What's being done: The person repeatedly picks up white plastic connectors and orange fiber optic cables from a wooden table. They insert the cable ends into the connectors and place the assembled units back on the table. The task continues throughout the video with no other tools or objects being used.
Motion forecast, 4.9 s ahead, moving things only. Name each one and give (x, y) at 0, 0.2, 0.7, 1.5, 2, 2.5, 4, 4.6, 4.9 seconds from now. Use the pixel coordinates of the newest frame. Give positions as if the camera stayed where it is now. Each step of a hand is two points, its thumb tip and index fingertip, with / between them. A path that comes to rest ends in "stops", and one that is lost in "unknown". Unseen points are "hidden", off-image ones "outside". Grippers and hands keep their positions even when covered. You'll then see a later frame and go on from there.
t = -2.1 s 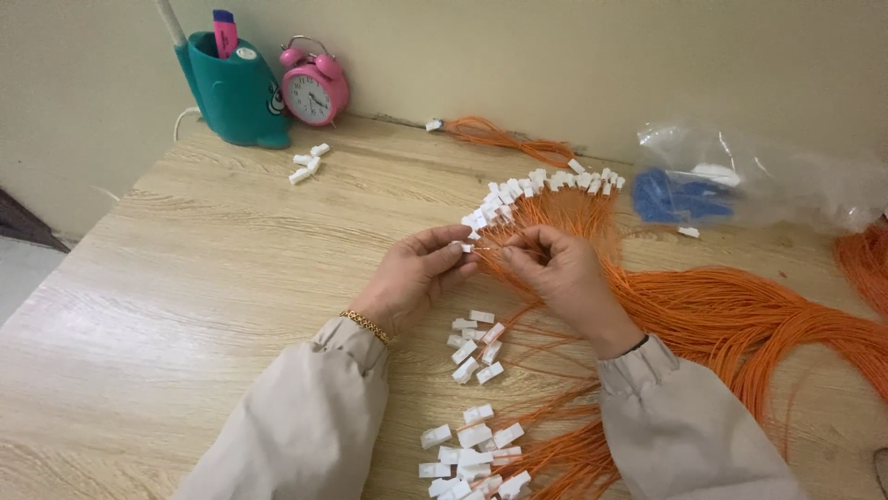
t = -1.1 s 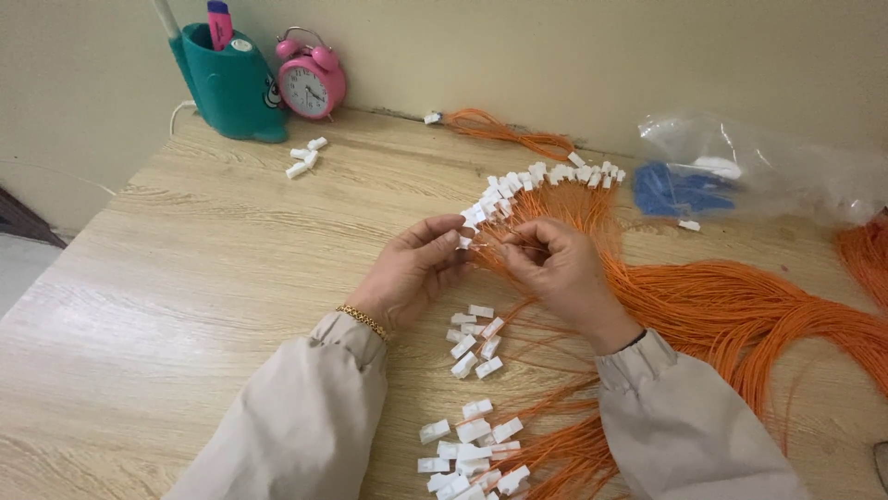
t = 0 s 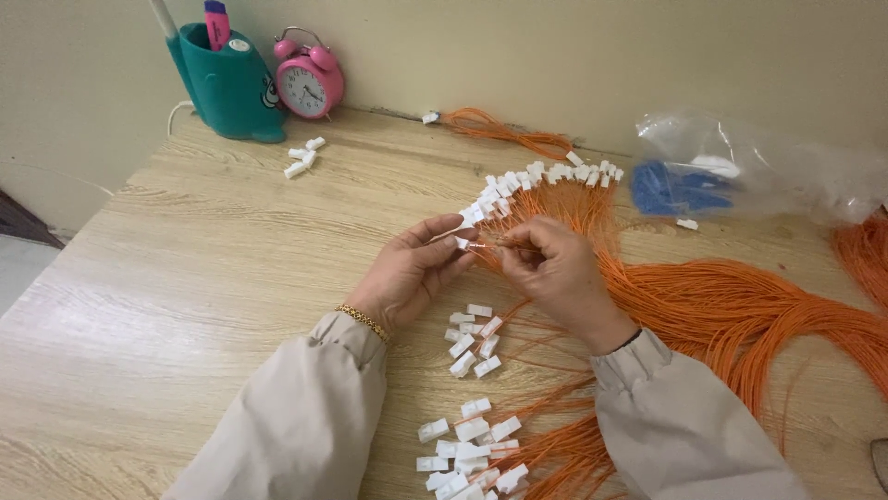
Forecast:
white connector with orange cable: (462, 364) (462, 364) (462, 364) (462, 364) (462, 364) (462, 364) (482, 246) hidden hidden
left hand: (454, 240)/(460, 220) (455, 240)/(459, 220) (461, 244)/(465, 224) (469, 245)/(473, 227) (474, 248)/(481, 234) (458, 238)/(458, 216) (473, 244)/(482, 232) (481, 241)/(478, 235) (475, 237)/(477, 235)
right hand: (496, 252)/(499, 248) (495, 251)/(498, 247) (487, 255)/(491, 251) (489, 254)/(486, 249) (488, 250)/(488, 248) (527, 213)/(512, 215) (506, 239)/(499, 236) (499, 245)/(493, 242) (501, 237)/(497, 236)

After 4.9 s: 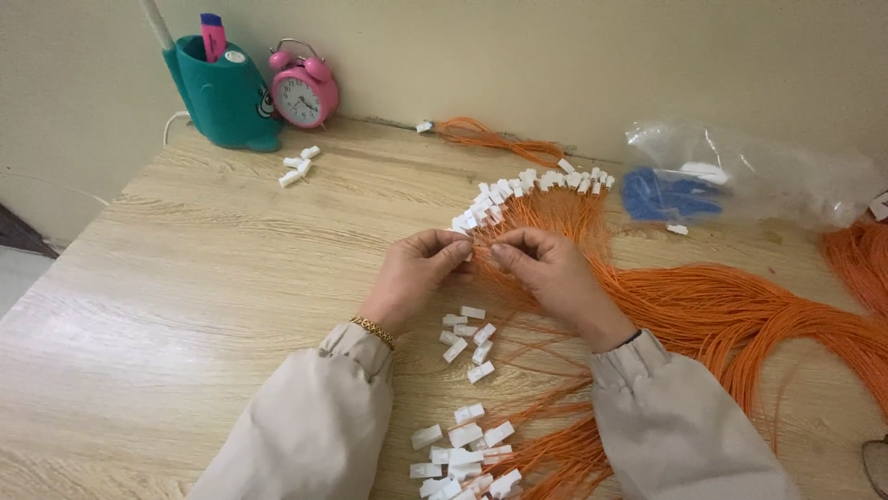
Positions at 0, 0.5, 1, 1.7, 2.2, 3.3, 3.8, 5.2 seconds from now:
white connector with orange cable: hidden hidden (471, 251) (462, 247) (464, 249) (472, 254) (459, 235) hidden
white connector with orange cable: (454, 350) (454, 350) (454, 350) (454, 350) (454, 350) (454, 350) (454, 350) (459, 236)
left hand: (469, 245)/(470, 243) (474, 250)/(476, 245) (461, 248)/(473, 237) (459, 254)/(466, 235) (464, 256)/(472, 236) (468, 258)/(478, 240) (454, 252)/(452, 215) (448, 239)/(458, 233)

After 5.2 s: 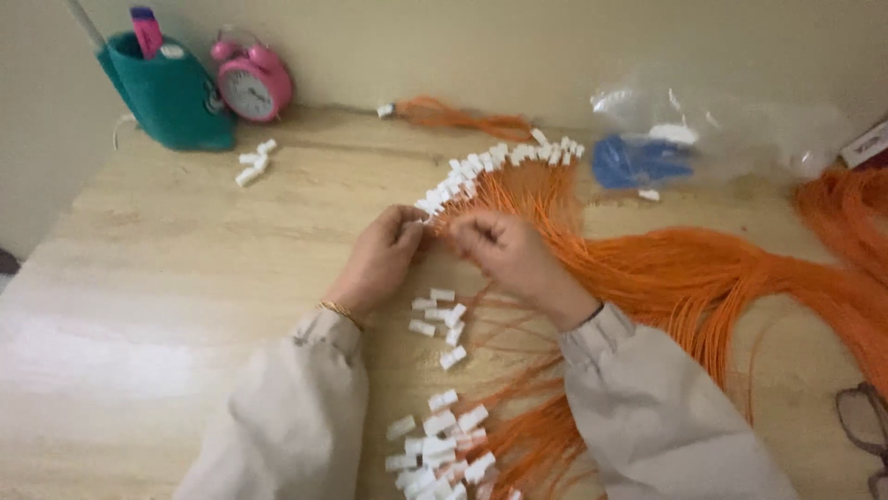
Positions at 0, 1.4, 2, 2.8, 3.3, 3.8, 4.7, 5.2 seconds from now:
white connector with orange cable: (422, 222) hidden (431, 224) (430, 225) (430, 227) (429, 227) (436, 232) (440, 235)
left hand: (414, 226)/(424, 218) (442, 233)/(445, 225) (425, 225)/(434, 214) (422, 221)/(428, 210) (421, 222)/(434, 211) (420, 222)/(433, 213) (429, 225)/(438, 218) (436, 225)/(441, 217)
right hand: (451, 229)/(443, 234) (449, 234)/(448, 225) (463, 228)/(464, 225) (464, 229)/(463, 225) (460, 231)/(465, 225) (459, 237)/(462, 230) (460, 240)/(459, 236) (456, 237)/(454, 238)

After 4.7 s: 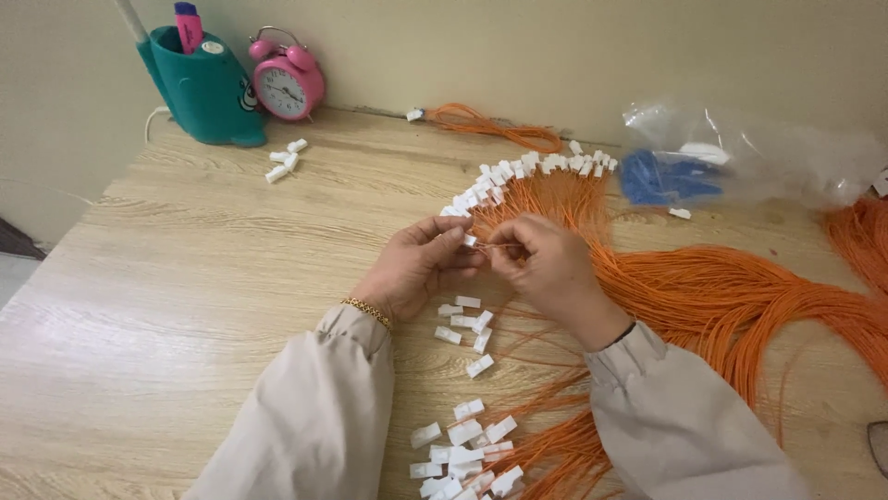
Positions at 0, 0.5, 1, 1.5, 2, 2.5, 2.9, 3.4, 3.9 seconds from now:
white connector with orange cable: (481, 322) (481, 322) (481, 322) (481, 322) (477, 298) (488, 239) (484, 253) (476, 256) (476, 257)
left hand: (461, 233)/(469, 226) (468, 233)/(472, 225) (457, 228)/(458, 220) (459, 229)/(457, 206) (474, 239)/(478, 236) (468, 251)/(488, 242) (477, 239)/(484, 245) (473, 254)/(483, 240) (471, 246)/(481, 231)
right hand: (493, 250)/(493, 245) (490, 246)/(487, 247) (500, 234)/(492, 243) (508, 313)/(504, 301) (511, 307)/(511, 303) (510, 263)/(515, 266) (502, 262)/(499, 258) (514, 250)/(508, 247) (510, 247)/(510, 257)

